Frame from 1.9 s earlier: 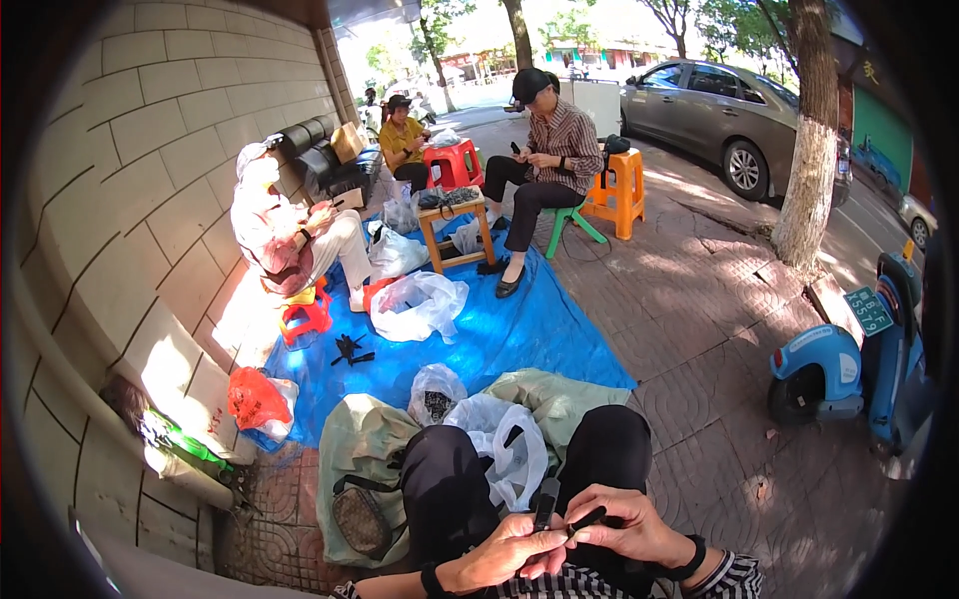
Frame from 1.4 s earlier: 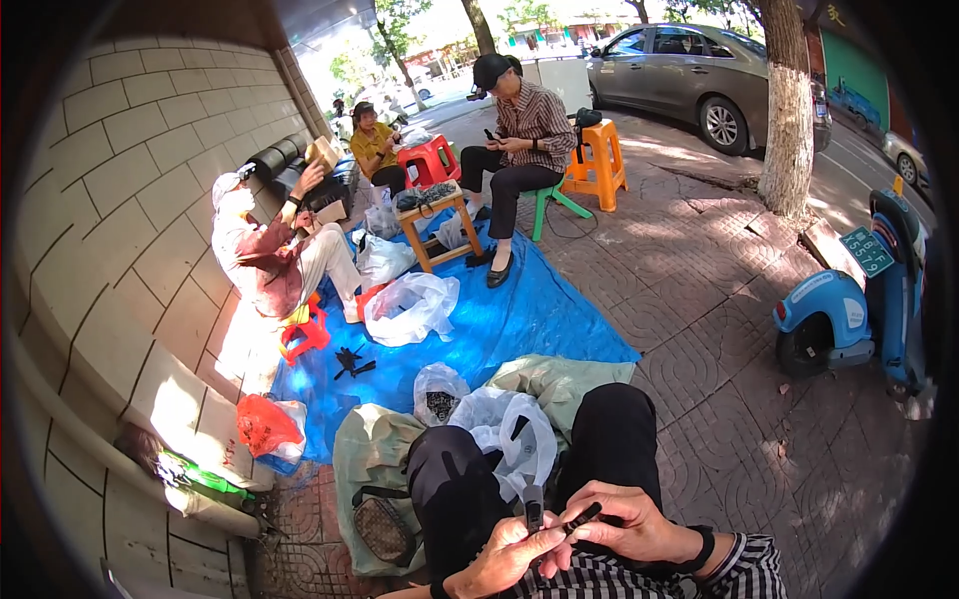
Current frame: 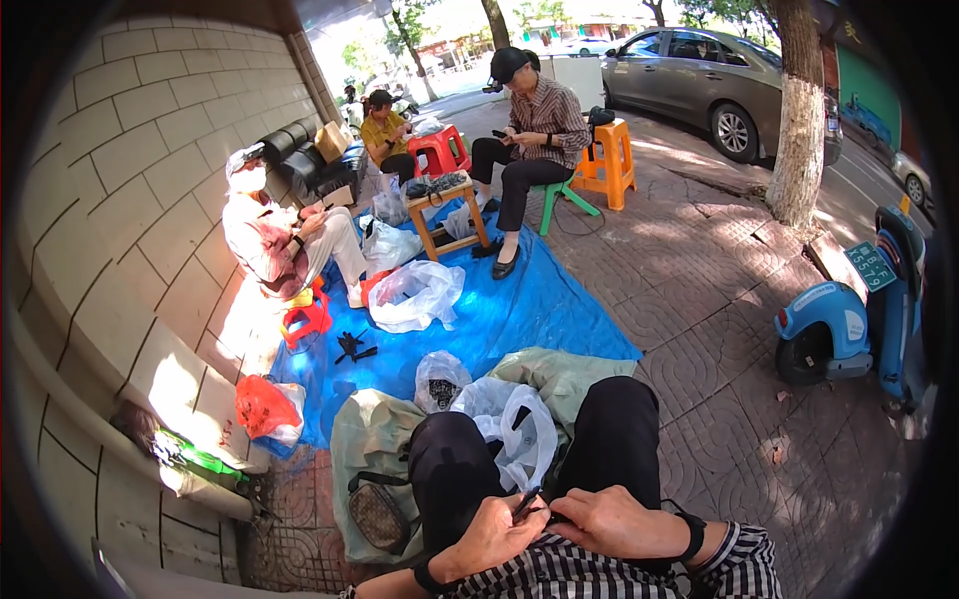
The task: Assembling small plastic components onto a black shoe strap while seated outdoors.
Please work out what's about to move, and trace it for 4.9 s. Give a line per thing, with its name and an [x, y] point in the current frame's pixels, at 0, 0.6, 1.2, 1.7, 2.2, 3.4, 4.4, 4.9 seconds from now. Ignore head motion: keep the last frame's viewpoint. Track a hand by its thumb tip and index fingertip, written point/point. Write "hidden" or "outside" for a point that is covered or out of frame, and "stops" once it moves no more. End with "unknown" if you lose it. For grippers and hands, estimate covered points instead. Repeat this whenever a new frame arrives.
black strap with grey fastener end: [524, 505] [486, 495] [483, 470] [472, 486] [503, 473] [507, 511] [506, 502] [508, 497]
black strap with small buckle: [556, 518] [551, 511] [570, 487] [568, 496] [563, 513] [572, 545] [560, 553] [561, 553]
left hand: [544, 513]/[542, 522] [532, 507]/[536, 517] [536, 481]/[542, 494] [529, 495]/[534, 505] [548, 503]/[540, 520] [548, 549]/[548, 551] stops
right hand: [555, 532]/[565, 515] [563, 522]/[561, 502] [561, 499]/[563, 478] [564, 507]/[565, 486] [562, 519]/[558, 502] [564, 559]/[567, 536] [562, 557]/[563, 540] [560, 557]/[562, 542]

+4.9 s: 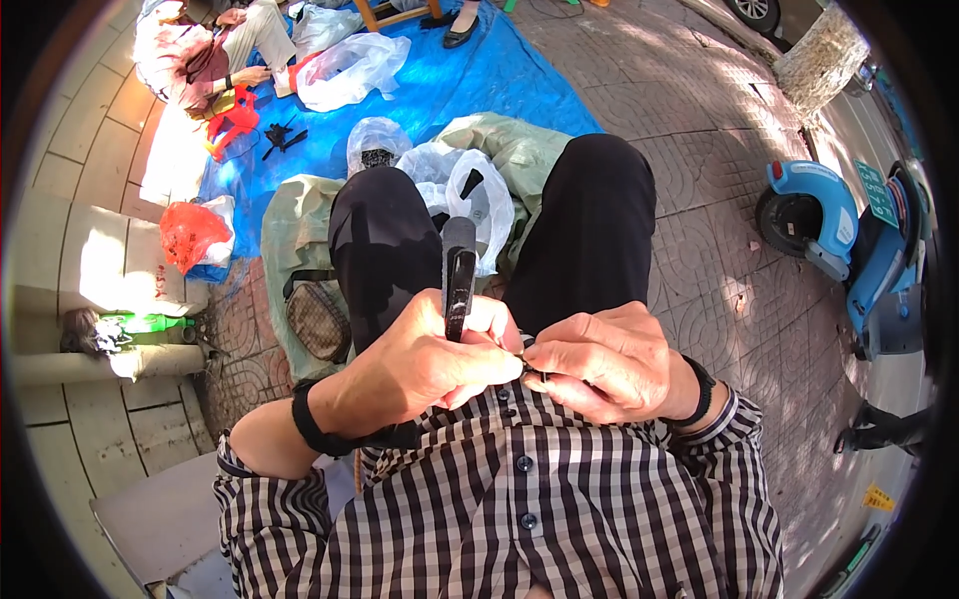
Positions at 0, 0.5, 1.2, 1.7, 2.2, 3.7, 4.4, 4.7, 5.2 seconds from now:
black strap with grey fastener end: [458, 279] [460, 267] [457, 302] [432, 302] [455, 294] [481, 268] [472, 275] [451, 274] [452, 265]
black strap with small buckle: [536, 371] [535, 364] [538, 361] hidden hidden [574, 325] [570, 333] [553, 330] [568, 323]
left hand: [511, 363]/[507, 368] [509, 351]/[507, 359] [499, 355]/[469, 366] [494, 355]/[477, 357] [511, 350]/[493, 356] [539, 327]/[541, 332] [530, 338]/[525, 353] [518, 333]/[508, 347] [527, 332]/[525, 345]
right hand: [533, 377]/[540, 355] [536, 371]/[540, 345] [524, 373]/[520, 349] [516, 356]/[507, 348] [510, 351]/[514, 347] [562, 331]/[571, 305] [556, 361]/[558, 314] [537, 350]/[535, 307] [552, 345]/[556, 306]

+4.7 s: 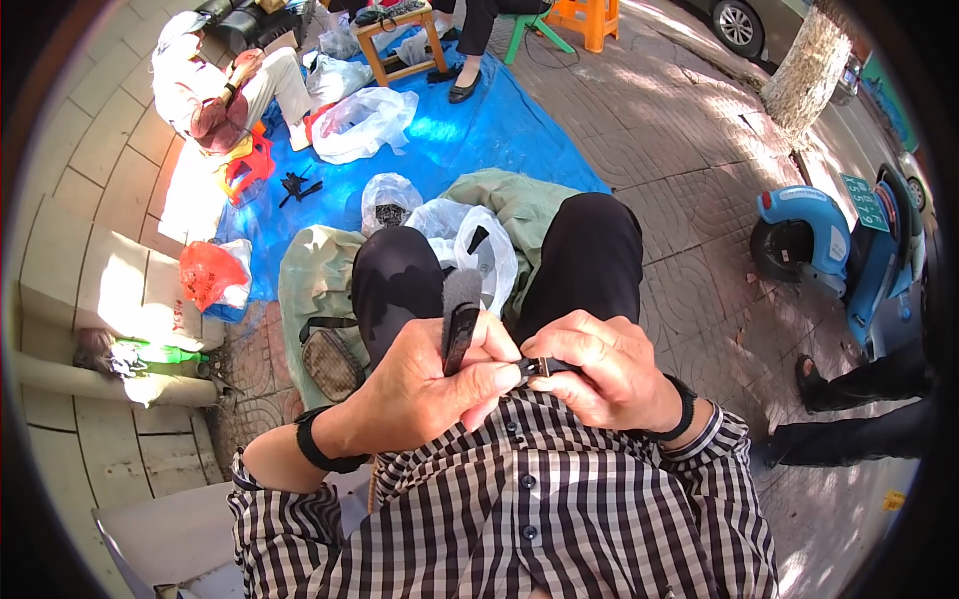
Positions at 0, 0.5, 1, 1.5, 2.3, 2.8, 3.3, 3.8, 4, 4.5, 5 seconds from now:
black strap with grey fastener end: [458, 322] [459, 315] [457, 325] [458, 333] [482, 351] [476, 342] [480, 335] [468, 337] [470, 342] [474, 351] [472, 370]
black strap with small buckle: [544, 367] [557, 361] [556, 373] [537, 386] [542, 378] [541, 383] [548, 380] [550, 380] [553, 384] stops
left hand: [514, 370]/[506, 382] [521, 369]/[521, 381] [522, 379]/[514, 392] [509, 386]/[502, 394] [511, 383]/[499, 391] [515, 393]/[505, 409] [523, 381]/[519, 400] [516, 387]/[521, 404] [519, 392]/[522, 406] [525, 402]/[523, 410] [514, 409]/[505, 411]
right hand: [532, 385]/[528, 349] [544, 379]/[546, 347] [540, 389]/[541, 358] [533, 392]/[530, 370] [533, 392]/[534, 382] [532, 395]/[536, 386] [532, 404]/[532, 371] [539, 407]/[532, 374] [539, 410]/[537, 373] [539, 411]/[536, 378] [537, 414]/[530, 379]

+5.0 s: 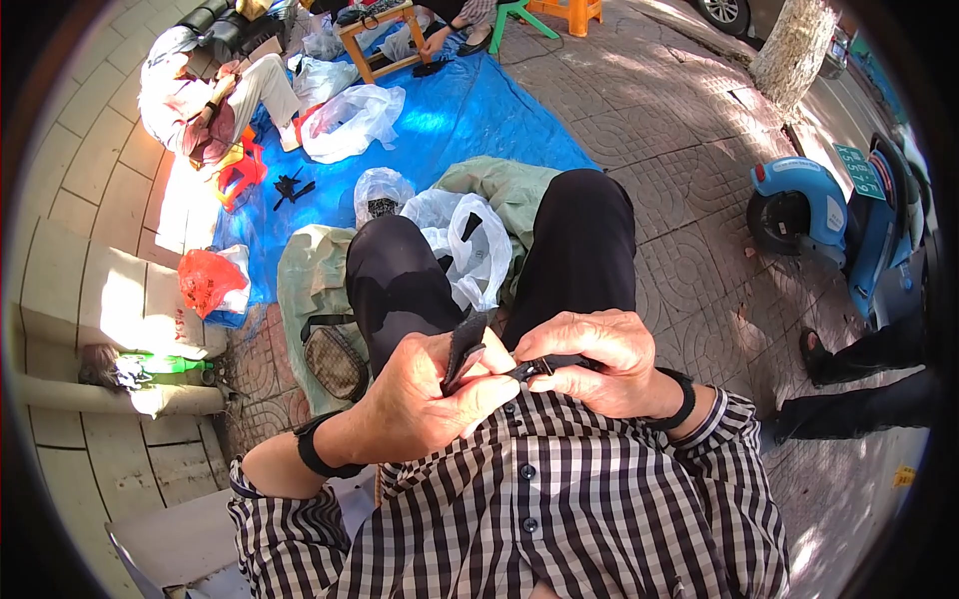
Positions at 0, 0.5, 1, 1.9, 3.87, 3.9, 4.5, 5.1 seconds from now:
black strap with grey fastener end: [465, 350] [471, 352] [475, 354] [475, 339] [470, 299] [473, 294] [458, 276] [458, 276]
black strap with small buckle: [545, 365] [539, 378] [538, 386] [534, 368] [528, 343] [531, 341] [542, 328] [541, 320]
left hand: [509, 387]/[500, 390] [511, 389]/[511, 389] [504, 388]/[507, 394] [504, 380]/[497, 399] [501, 340]/[494, 362] [501, 340]/[493, 364] [501, 330]/[502, 353] [504, 328]/[497, 353]
right hand: [533, 392]/[523, 356] [532, 393]/[532, 360] [529, 401]/[530, 366] [519, 383]/[525, 371] [521, 364]/[513, 326] [520, 368]/[513, 324] [526, 354]/[522, 318] [531, 344]/[524, 312]

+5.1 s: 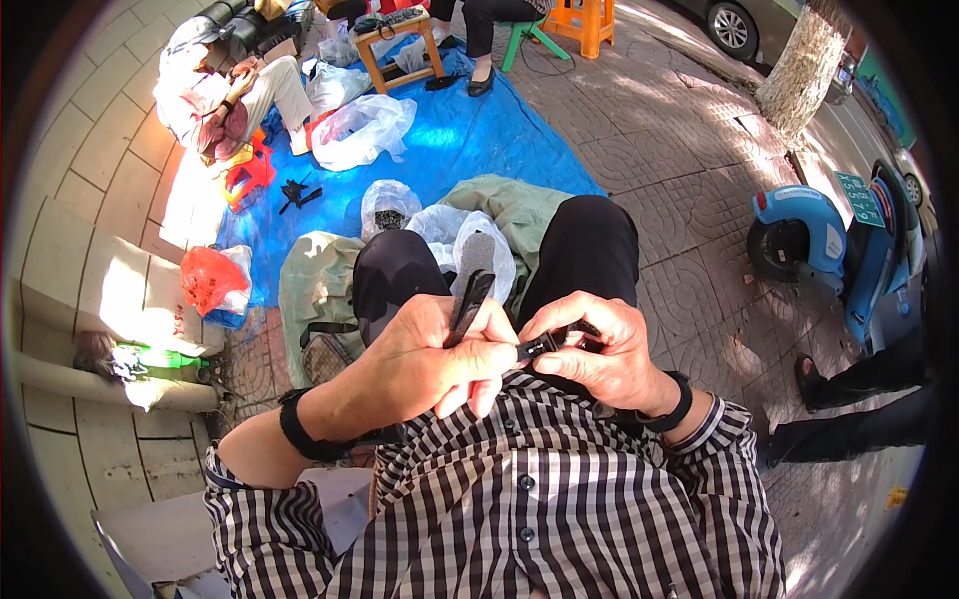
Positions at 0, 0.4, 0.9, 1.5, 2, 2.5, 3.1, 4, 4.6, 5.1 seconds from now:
black strap with grey fastener end: [470, 295] [475, 295] [456, 296] [471, 308] [470, 337] [482, 338] [470, 335] [438, 318] [419, 308] [446, 324]
black strap with small buckle: [548, 341] [536, 359] [541, 353] [543, 362] [534, 373] [531, 348] [500, 361] hidden hidden hidden
left hand: [514, 348]/[504, 371] [505, 363]/[500, 379] [506, 359]/[502, 383] [512, 358]/[502, 385] [495, 364]/[487, 379] [501, 364]/[493, 372] [496, 364]/[489, 376] [505, 365]/[494, 392] [462, 332]/[466, 352] [484, 353]/[483, 375]
right hand: [537, 364]/[532, 333] [523, 375]/[523, 343] [524, 376]/[520, 340] [527, 375]/[526, 343] [527, 384]/[518, 359] [536, 360]/[515, 353] [509, 364]/[501, 361] [515, 362]/[512, 362] [533, 351]/[528, 337] [504, 361]/[496, 341]

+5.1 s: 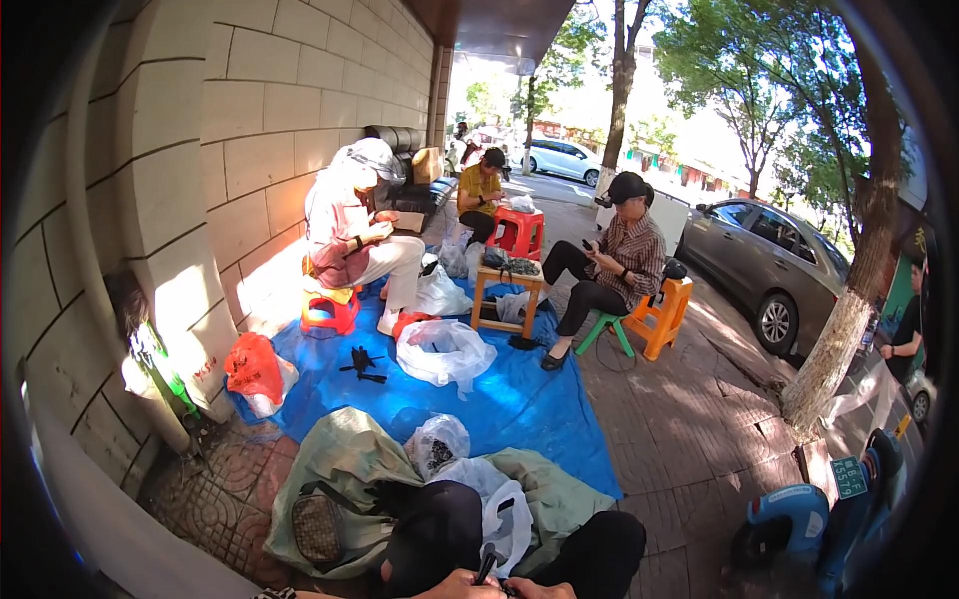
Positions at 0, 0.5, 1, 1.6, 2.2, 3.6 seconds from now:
black strap with grey fastener end: [485, 565] [462, 531] [491, 546] [509, 569] [504, 562] [509, 596]
black strap with small buckle: hidden [525, 570] [546, 553] [551, 560] [548, 557] [537, 573]
left hand: [506, 594]/outside [493, 556]/[500, 563] [525, 572]/[527, 574] [538, 579]/[537, 576] [540, 567]/[539, 570] [541, 589]/[534, 585]
right hand: outside/[513, 587] [537, 564]/[535, 573] [551, 565]/[538, 548] [567, 558]/[557, 556] [563, 574]/[557, 571] [556, 564]/[540, 561]

